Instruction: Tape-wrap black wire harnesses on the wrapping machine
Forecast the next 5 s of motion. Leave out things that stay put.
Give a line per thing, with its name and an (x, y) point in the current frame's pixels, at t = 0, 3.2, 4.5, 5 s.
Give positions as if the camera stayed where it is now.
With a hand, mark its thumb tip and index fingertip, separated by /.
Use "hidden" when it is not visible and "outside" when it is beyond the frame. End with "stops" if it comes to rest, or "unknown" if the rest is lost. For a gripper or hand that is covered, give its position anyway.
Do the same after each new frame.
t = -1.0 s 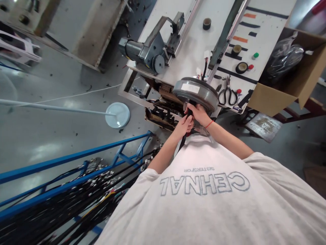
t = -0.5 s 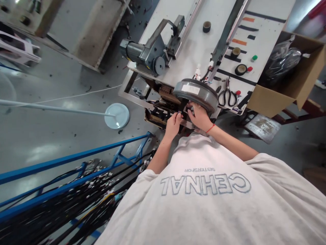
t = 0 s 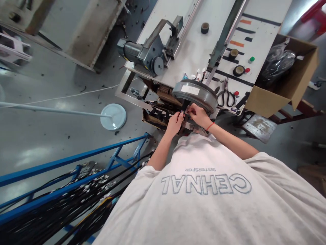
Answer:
black wire harness with connectors: (184, 109) hidden (174, 125) (188, 113)
right hand: (191, 114)/(189, 113) (238, 71)/(243, 65) (232, 94)/(247, 90) (234, 91)/(248, 89)

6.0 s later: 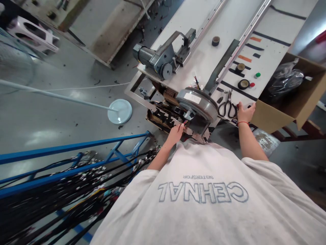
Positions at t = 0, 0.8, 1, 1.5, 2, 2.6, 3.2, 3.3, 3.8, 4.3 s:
left hand: (183, 125)/(184, 131) (182, 131)/(183, 136) (185, 128)/(186, 132) (185, 126)/(188, 132) (178, 142)/(175, 148) (182, 127)/(183, 128) (180, 125)/(184, 130) (182, 125)/(184, 131) (182, 123)/(185, 126) (202, 130)/(202, 134)

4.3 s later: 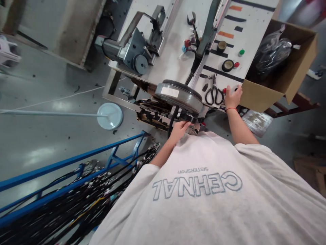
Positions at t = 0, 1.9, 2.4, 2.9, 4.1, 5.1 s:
left hand: (192, 122)/(194, 126) (146, 133)/(150, 133) unknown
right hand: (229, 86)/(237, 85) (226, 87)/(238, 85) (227, 86)/(239, 84) (228, 86)/(238, 84) (227, 87)/(236, 86) (208, 72)/(211, 69)

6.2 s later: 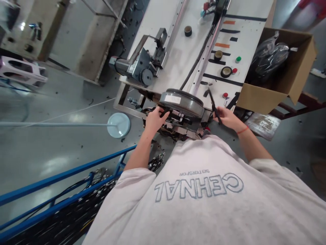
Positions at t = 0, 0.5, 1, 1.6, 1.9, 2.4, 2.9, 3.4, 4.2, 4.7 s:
black wire harness with connectors: (184, 83) (186, 83) (193, 82) (195, 84) (194, 84) (196, 82) (188, 79) (190, 81) (194, 79) (198, 80)
black-handled scissors: (213, 105) (186, 133) (214, 99) (211, 97) stops
left hand: (168, 112)/(164, 112) (165, 113)/(161, 113) (176, 117)/(179, 116) (187, 117)/(185, 124) (181, 124)/(180, 123) (175, 136)/(178, 147) (162, 117)/(168, 126) (169, 121)/(173, 127) (179, 126)/(180, 129) (181, 133)/(182, 136)
right hand: (210, 118)/(212, 116) (181, 122)/(190, 136) (213, 107)/(216, 106) (228, 69)/(236, 63) (228, 71)/(236, 62) (229, 70)/(236, 62) (180, 130)/(175, 127) (180, 119)/(179, 118) (171, 118)/(177, 123) unknown

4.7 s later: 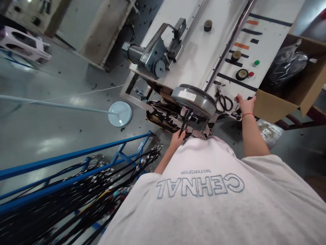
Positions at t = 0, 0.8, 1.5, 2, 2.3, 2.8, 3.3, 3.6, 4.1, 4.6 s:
black wire harness with connectors: (210, 80) (208, 78) (209, 77) (209, 76) (209, 72) (211, 72) (209, 69) (211, 68) (209, 70) (212, 68)
left hand: (185, 131)/(185, 135) (186, 125)/(184, 128) (167, 136)/(170, 147) (182, 134)/(179, 138) (186, 127)/(184, 130) (184, 131)/(183, 134) (180, 133)/(178, 138) (184, 129)/(183, 133) (181, 133)/(180, 138) (181, 130)/(179, 137)

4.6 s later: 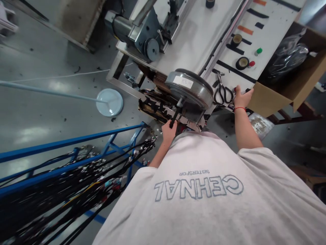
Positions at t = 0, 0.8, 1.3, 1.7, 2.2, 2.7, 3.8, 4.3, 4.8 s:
black wire harness with connectors: (212, 54) (214, 54) (214, 55) (214, 56) (219, 46) (222, 43) (233, 17) (234, 15) (234, 13)
left hand: (175, 122)/(173, 128) (179, 115)/(179, 120) (180, 122)/(179, 126) (174, 128)/(173, 134) (179, 117)/(179, 123) (177, 118)/(176, 123) (180, 107)/(182, 115) unknown
right hand: (238, 85)/(251, 87) (235, 86)/(250, 88) (234, 87)/(249, 89) (236, 87)/(250, 89) (237, 88)/(250, 89) (237, 88)/(250, 89) (201, 61)/(203, 65) (211, 71)/(198, 86) (206, 78)/(199, 89)

